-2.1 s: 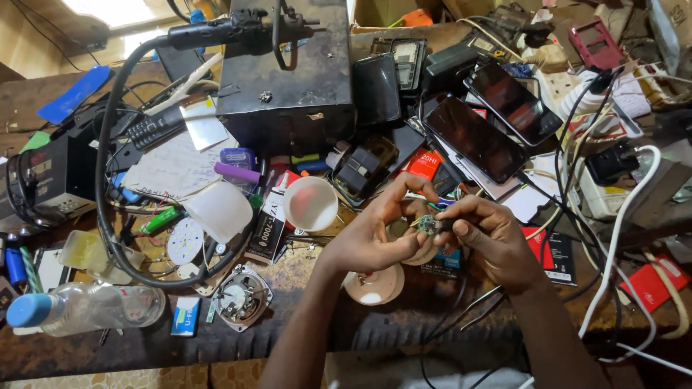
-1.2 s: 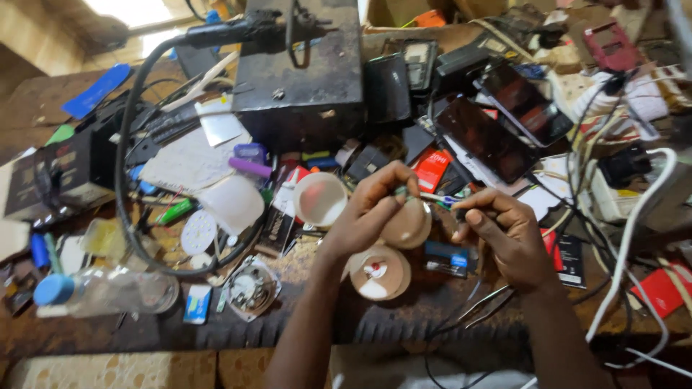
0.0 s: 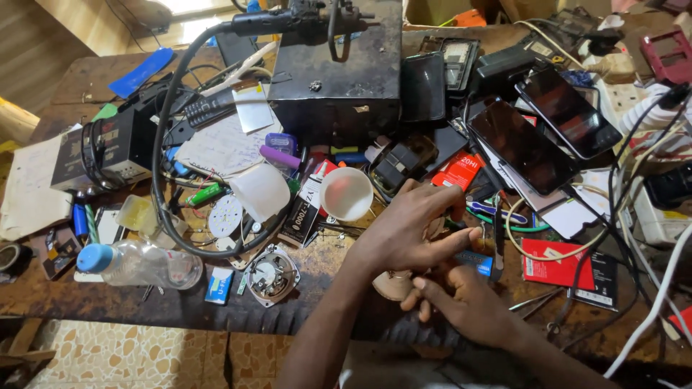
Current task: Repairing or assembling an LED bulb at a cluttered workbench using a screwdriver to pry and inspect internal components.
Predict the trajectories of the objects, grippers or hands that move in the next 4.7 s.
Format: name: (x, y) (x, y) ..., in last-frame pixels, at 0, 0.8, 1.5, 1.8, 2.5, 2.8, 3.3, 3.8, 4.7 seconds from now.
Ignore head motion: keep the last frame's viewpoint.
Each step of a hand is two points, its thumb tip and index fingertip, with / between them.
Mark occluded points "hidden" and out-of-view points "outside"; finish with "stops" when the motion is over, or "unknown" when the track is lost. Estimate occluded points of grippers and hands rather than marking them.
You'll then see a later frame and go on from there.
white ribbed LED bulb housing with wired boards: (435, 229) (434, 236) (430, 223) (431, 221) (423, 224) (423, 226) (416, 216) (427, 199) (443, 184)
black charging cable: (460, 340) (456, 323) (453, 308) stops
left hand: (477, 233)/(451, 225) (478, 241)/(453, 228) (414, 189)/(457, 151) (410, 168)/(453, 163) (432, 196)/(443, 171) (443, 192)/(447, 175) (414, 165)/(424, 148) (391, 151)/(399, 142) (302, 172)/(313, 169)
right hand: (415, 280)/(407, 296) (411, 275)/(407, 282) (439, 205)/(441, 171) (451, 190)/(447, 171) (437, 199)/(433, 173) (437, 203)/(436, 169) (405, 248)/(414, 178) (413, 234)/(426, 170) (428, 214)/(455, 151)

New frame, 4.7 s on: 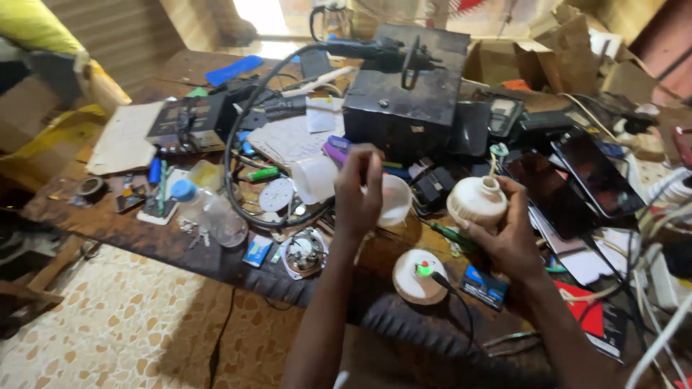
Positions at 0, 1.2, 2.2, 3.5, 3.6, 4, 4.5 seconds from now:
white ribbed LED bulb housing with wired boards: (478, 202) (459, 222) (456, 220) (508, 192) (509, 193) (498, 197) (473, 202)
translucent white bulb diffuser dome: (315, 179) (315, 179) (323, 186) (357, 230) (357, 232) (350, 234) (350, 234)
left hand: (373, 155)/(381, 156) (298, 197)/(300, 199) (311, 208)/(311, 210) (362, 246)/(354, 230) (368, 256)/(362, 240) (404, 223)/(409, 216) (313, 220)/(317, 219)
right hand: (460, 224)/(494, 176) (446, 247)/(460, 201) (447, 243)/(464, 206) (548, 189)/(507, 173) (551, 188)/(506, 173) (532, 198)/(494, 179) (472, 222)/(490, 193)

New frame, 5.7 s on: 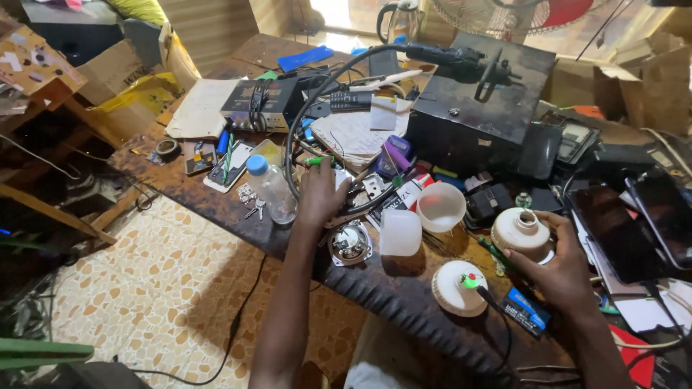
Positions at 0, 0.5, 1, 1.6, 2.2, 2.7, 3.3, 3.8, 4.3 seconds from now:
white ribbed LED bulb housing with wired boards: (521, 232) (521, 235) (526, 232) (533, 226) (537, 227) (533, 229) (543, 230) (587, 221) (585, 218)
green cylindrical battery with wires: (316, 161) (316, 161) (316, 161) (337, 160) (331, 164) (332, 150) (390, 259) (484, 249) (565, 203)
left hand: (349, 178)/(327, 156) (345, 178)/(327, 162) (321, 173)/(314, 148) (332, 157)/(329, 157) (336, 170)/(328, 163) (339, 147)/(329, 156) (398, 241)/(365, 234) (501, 234)/(471, 233) (577, 216)/(564, 196)
right hand: (508, 255)/(534, 218) (507, 256)/(533, 217) (510, 255)/(537, 215) (525, 250)/(550, 212) (535, 245)/(557, 213) (519, 246)/(551, 213) (531, 245)/(561, 218) (575, 229)/(598, 215) (624, 217)/(589, 203)

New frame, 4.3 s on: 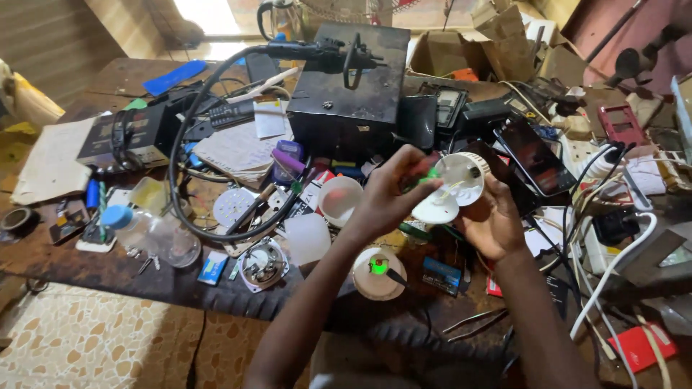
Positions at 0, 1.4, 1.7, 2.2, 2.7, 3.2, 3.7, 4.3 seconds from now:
white ribbed LED bulb housing with wired boards: (460, 179) (455, 187) (460, 184) (454, 194) (449, 195) (444, 193) (451, 188) (449, 188)
green cylindrical battery with wires: (429, 175) (457, 186) (463, 186) (453, 190) (442, 188) (447, 186) (457, 183) (450, 182)
left hand: (441, 185)/(427, 168) (452, 195)/(457, 179) (456, 199)/(452, 185) (449, 190)/(435, 191) (447, 191)/(432, 185) (449, 198)/(436, 158) (438, 192)/(444, 158) (444, 196)/(443, 164)
right hand: (487, 171)/(460, 165) (482, 182)/(449, 178) (492, 181)/(458, 174) (478, 192)/(448, 194) (473, 187)/(443, 187) (473, 181)/(436, 182) (483, 176)/(450, 175) (483, 174)/(447, 175)

